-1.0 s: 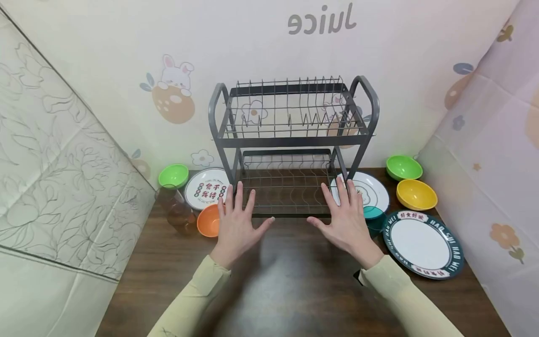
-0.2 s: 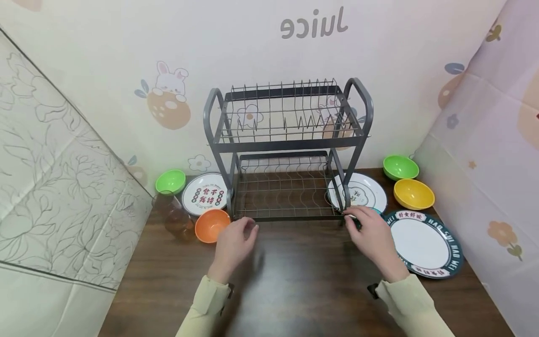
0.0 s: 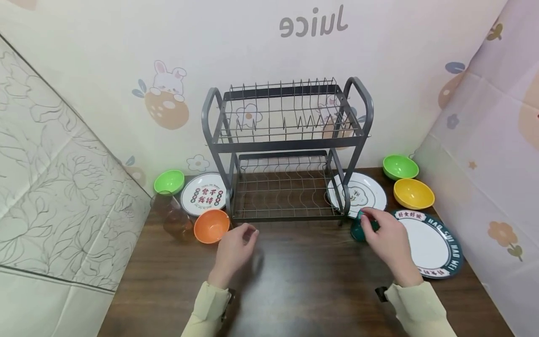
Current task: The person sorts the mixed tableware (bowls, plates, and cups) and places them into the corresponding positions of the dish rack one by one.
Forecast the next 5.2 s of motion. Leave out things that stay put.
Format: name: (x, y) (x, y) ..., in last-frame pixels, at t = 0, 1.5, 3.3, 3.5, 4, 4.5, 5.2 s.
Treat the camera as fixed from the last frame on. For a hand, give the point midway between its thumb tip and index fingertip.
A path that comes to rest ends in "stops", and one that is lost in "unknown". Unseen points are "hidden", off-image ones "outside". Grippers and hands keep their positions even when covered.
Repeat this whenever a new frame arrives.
white plate with wide teal lettered rim: (424, 244) (421, 244) (428, 245) (430, 245) (432, 241) (428, 234) (403, 233)
left hand: (265, 234) (221, 244) (254, 245) (257, 246) (255, 247) (234, 250) (245, 252)
right hand: (372, 215) (464, 268) (479, 273) (478, 272) (482, 269) (480, 259) (457, 250)

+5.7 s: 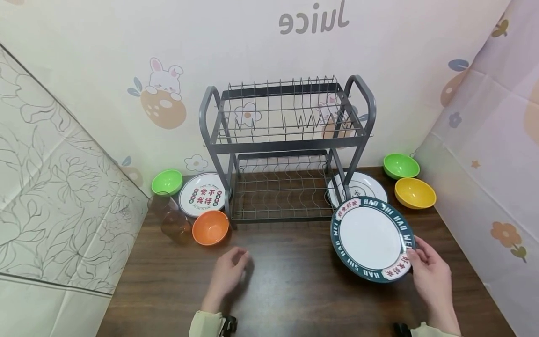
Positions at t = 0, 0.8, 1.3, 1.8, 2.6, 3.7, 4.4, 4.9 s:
white plate with wide teal lettered rim: (372, 239) (315, 253) (301, 256) (291, 253) (278, 248) (248, 222) (218, 201) (201, 186)
left hand: (258, 254) (275, 244) (280, 246) (270, 242) (260, 236) (229, 224) (193, 211) (175, 201)
right hand: (424, 243) (360, 240) (345, 243) (334, 245) (325, 246) (346, 240) (376, 239) (384, 240)

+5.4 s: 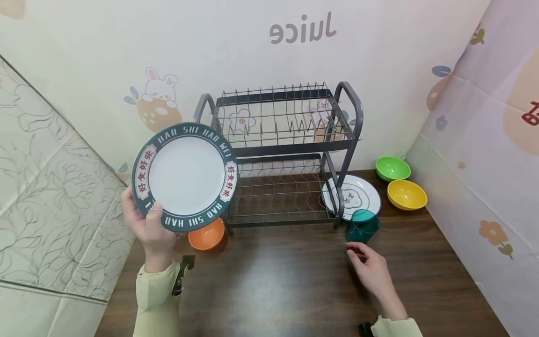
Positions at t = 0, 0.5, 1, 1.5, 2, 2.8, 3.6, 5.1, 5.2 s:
white plate with wide teal lettered rim: (185, 177) (174, 150) (163, 122) (167, 93) (173, 83) (192, 79) (206, 87) (219, 90) (219, 91)
left hand: (156, 193) (143, 169) (135, 143) (143, 109) (153, 97) (175, 83) (190, 83) (212, 95) (212, 96)
right hand: (357, 246) (330, 260) (322, 263) (332, 257) (351, 245) (371, 245) (353, 251) (333, 264) (333, 265)

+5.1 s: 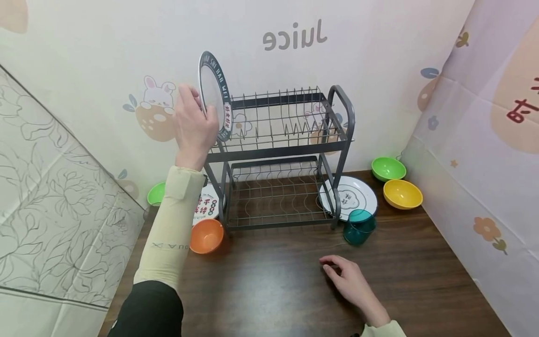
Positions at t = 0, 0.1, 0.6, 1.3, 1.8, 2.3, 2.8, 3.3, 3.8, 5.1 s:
left hand: (208, 101) (208, 102) (212, 97) (211, 99) (205, 103) (210, 116) (197, 147) (202, 198) (235, 232) (274, 263)
right hand: (331, 264) (331, 264) (332, 266) (333, 266) (347, 256) (369, 251) (382, 247) (390, 242) (393, 224) (378, 213)

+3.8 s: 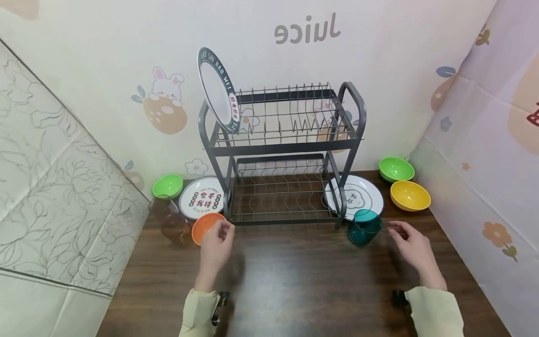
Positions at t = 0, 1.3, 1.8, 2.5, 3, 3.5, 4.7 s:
white plate with clover emblem and thin rim: (354, 198) (354, 198) (355, 198) (358, 198) (366, 195) (377, 195) (388, 196)
left hand: (240, 228) (278, 260) (255, 258) (240, 256) (248, 260) (267, 265) (240, 258)
right hand: (400, 226) (385, 214) (387, 217) (398, 205) (404, 203) (415, 207) (434, 217)

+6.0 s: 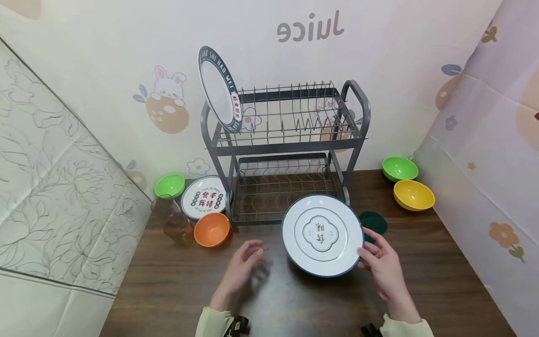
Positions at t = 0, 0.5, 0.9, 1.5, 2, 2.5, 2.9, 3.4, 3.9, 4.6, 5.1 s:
white plate with clover emblem and thin rim: (323, 235) (293, 244) (287, 245) (277, 242) (270, 234) (255, 218) (234, 202) (216, 170) (205, 135) (201, 97) (213, 80)
left hand: (270, 248) (276, 245) (271, 242) (256, 235) (250, 229) (233, 214) (210, 202) (187, 180) (172, 148) (177, 114) (195, 95)
right hand: (371, 237) (340, 245) (333, 249) (323, 250) (327, 251) (352, 245) (372, 242) (373, 244) (363, 247) (354, 249) (358, 247)

